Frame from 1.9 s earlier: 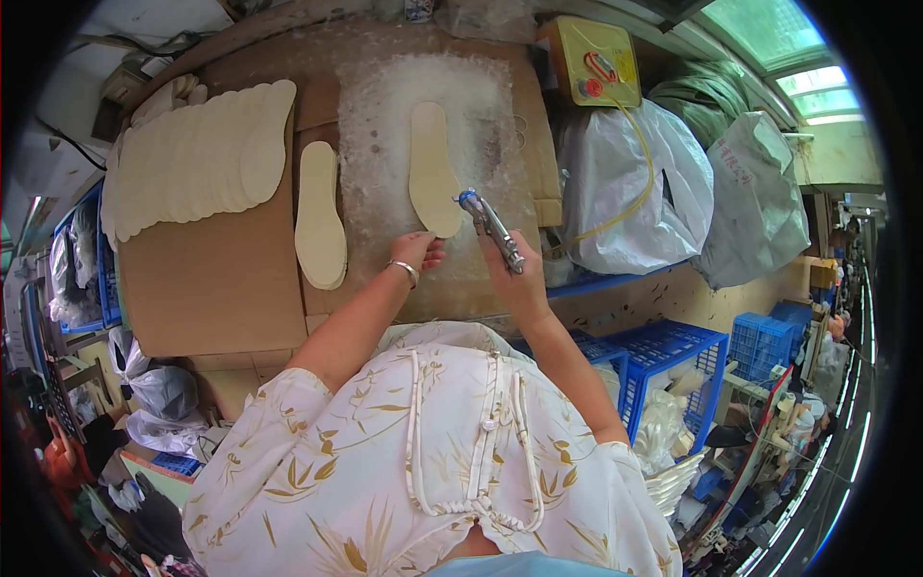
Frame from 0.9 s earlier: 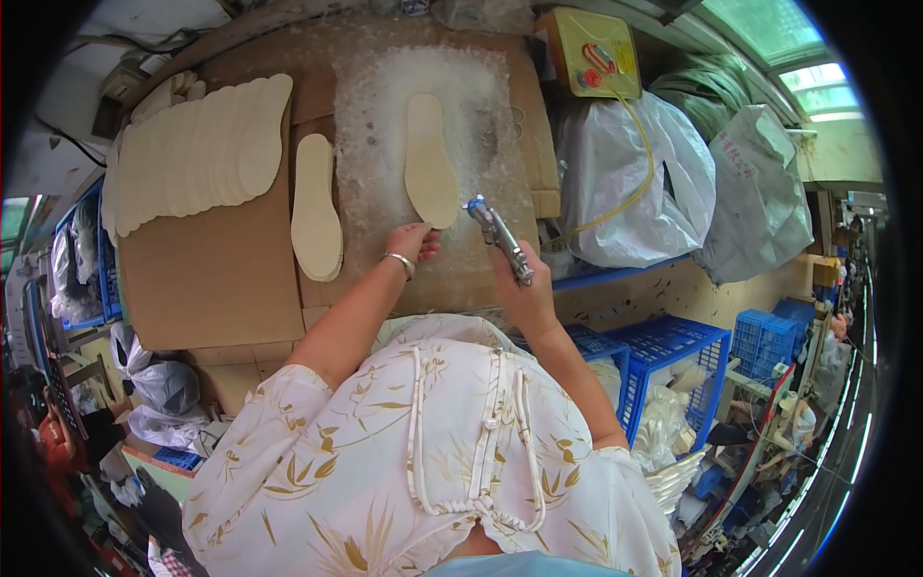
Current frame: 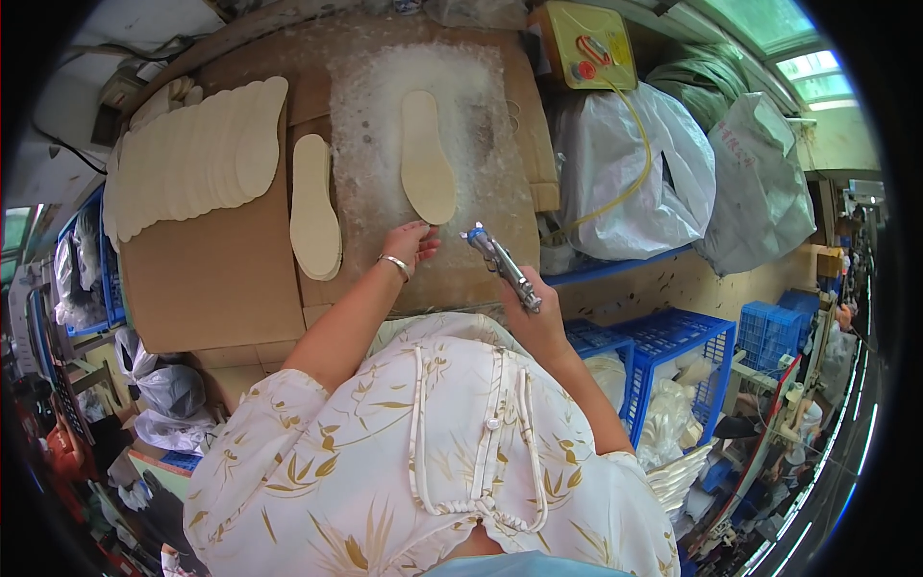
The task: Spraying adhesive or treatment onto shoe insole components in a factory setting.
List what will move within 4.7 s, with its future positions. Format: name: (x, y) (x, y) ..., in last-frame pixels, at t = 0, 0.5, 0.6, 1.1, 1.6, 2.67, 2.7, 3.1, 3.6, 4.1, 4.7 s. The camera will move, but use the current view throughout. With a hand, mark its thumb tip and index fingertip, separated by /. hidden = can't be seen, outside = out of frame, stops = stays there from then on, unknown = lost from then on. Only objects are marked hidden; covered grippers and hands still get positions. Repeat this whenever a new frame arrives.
metal spray gun with blue nozzle: (500, 264) (514, 273) (504, 285) (520, 281) (510, 286) (534, 265) (537, 265) (540, 262) (510, 240) (469, 212) (457, 210)
cream shoe insole: (424, 157) (425, 158) (425, 158) (425, 159) (427, 157) (426, 157) (426, 156) (424, 151) (244, 118) (125, 254) (144, 286)
left hand: (427, 227)/(427, 223) (426, 234)/(428, 224) (427, 235)/(429, 224) (427, 236)/(430, 225) (425, 239)/(426, 226) (423, 220)/(425, 217) (422, 217)/(424, 214) (419, 199)/(422, 200) (238, 176)/(239, 170) (129, 309)/(129, 304) (148, 332)/(150, 329)
right hand: (501, 284)/(509, 281) (510, 295)/(517, 291) (504, 306)/(511, 302) (515, 302)/(521, 299) (508, 309)/(515, 306) (528, 289)/(533, 279) (531, 289)/(536, 278) (535, 285)/(534, 278) (510, 262)/(508, 265) (470, 227)/(470, 234) (453, 220)/(456, 230)

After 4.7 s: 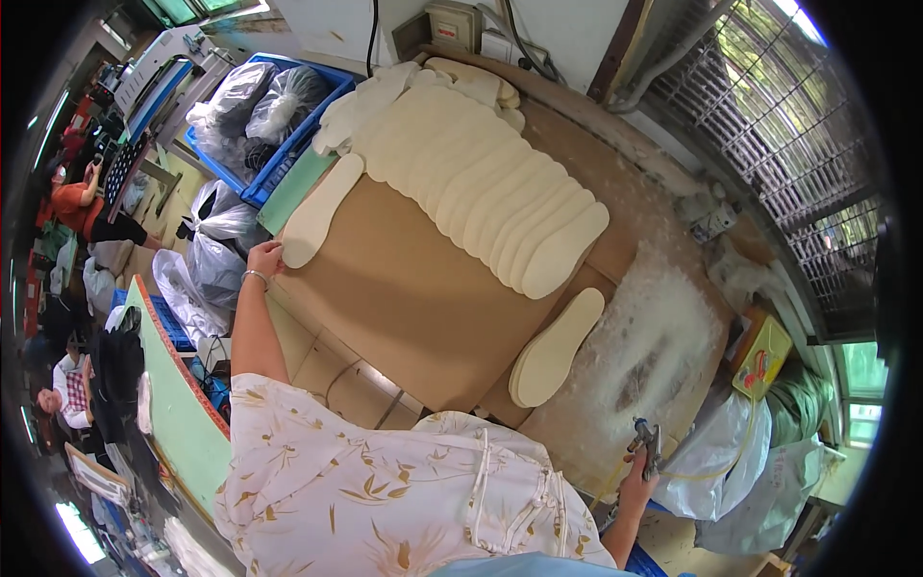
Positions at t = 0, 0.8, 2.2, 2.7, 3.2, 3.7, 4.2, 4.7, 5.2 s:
metal spray gun with blue nozzle: (648, 444) (649, 467) (669, 473) (681, 461) (674, 469) (667, 472) stops
cream shoe insole: (557, 348) (561, 346) (639, 371) stops
left hand: (282, 247)/(284, 245) (540, 366)/(527, 334) (607, 397)/(598, 398) (598, 405)/(594, 409) stops
right hand: (644, 450)/(634, 453) (642, 476)/(636, 470) (660, 485)/(657, 480) (670, 470)/(669, 467) (664, 480)/(664, 476) (659, 484)/(660, 479) stops

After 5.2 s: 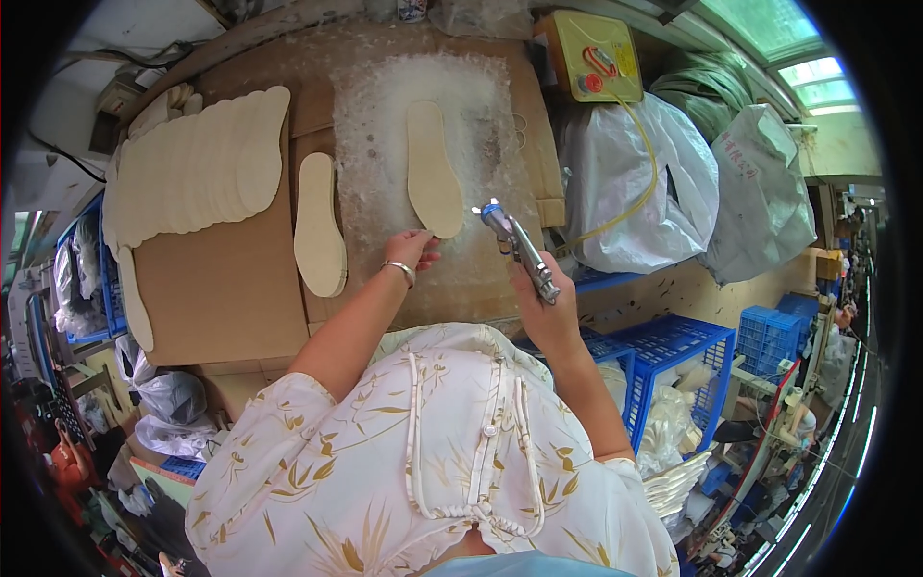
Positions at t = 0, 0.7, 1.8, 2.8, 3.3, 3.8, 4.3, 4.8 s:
metal spray gun with blue nozzle: (519, 248) (518, 272) (539, 288) (542, 307) (537, 321) (552, 318) (542, 303) (560, 271)
left hand: (429, 232)/(431, 236) (429, 232)/(430, 234) (429, 234)/(431, 234) (424, 245)/(425, 234) (423, 245)/(425, 234) (423, 245)/(424, 234) (427, 234)/(429, 232) (424, 221)/(423, 216)
right hand: (515, 267)/(522, 260) (515, 295)/(521, 286) (531, 314)/(537, 307) (537, 330)/(545, 324) (532, 345)/(539, 338) (547, 339)/(553, 334) (540, 322)/(549, 315) (557, 300)/(553, 289)

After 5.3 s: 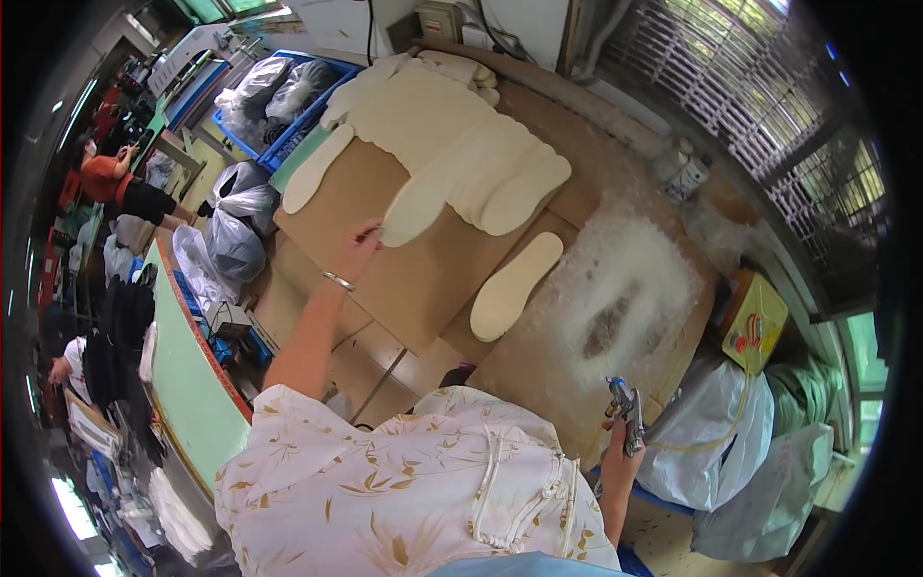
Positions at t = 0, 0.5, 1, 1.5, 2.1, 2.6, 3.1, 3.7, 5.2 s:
metal spray gun with blue nozzle: (627, 411) (617, 380) (617, 388) (612, 409) (625, 443) (632, 440) (650, 410) (645, 420) (640, 431)
cream shoe insole: (428, 192) (333, 171) stops
cream shoe insole: (515, 286) (515, 286) (515, 286) (516, 284) (600, 298) (613, 317) stops
left hand: (378, 232)/(382, 224) (295, 210)/(297, 205) (290, 209)/(285, 213) (497, 315)/(483, 284) (570, 302)/(575, 293) (580, 343)/(576, 345) (574, 355)/(571, 360) stops
right hand: (619, 422)/(610, 425) (609, 393)/(604, 395) (605, 401)/(600, 403) (601, 420)/(598, 420) (616, 451)/(612, 453) (620, 452)/(623, 447) (634, 418)/(637, 419) (631, 430)/(634, 430) (626, 441)/(629, 441)

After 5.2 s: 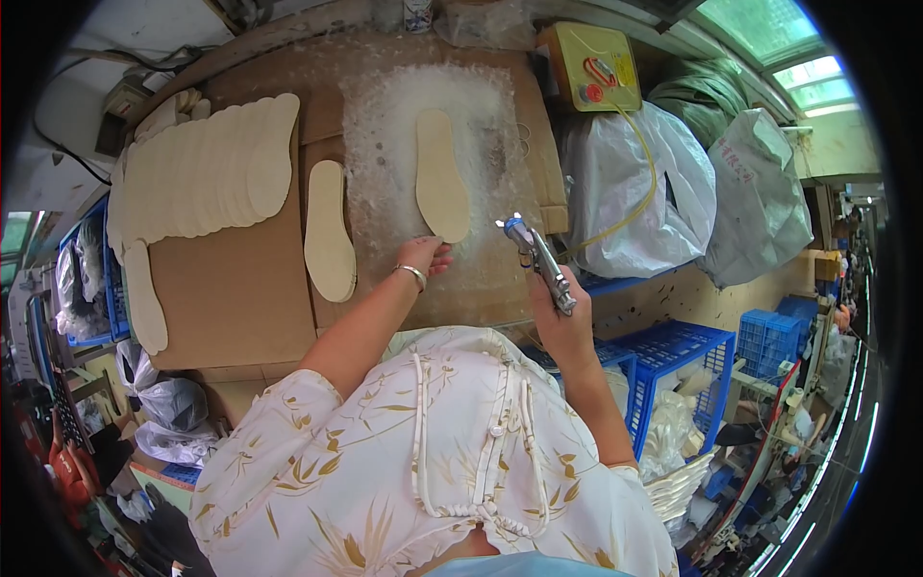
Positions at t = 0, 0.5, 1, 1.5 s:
metal spray gun with blue nozzle: (539, 261) (537, 275) (537, 281) (528, 302)
right hand: (531, 282)/(538, 277) (532, 296)/(539, 291) (531, 303)/(538, 297) (527, 325)/(533, 316)

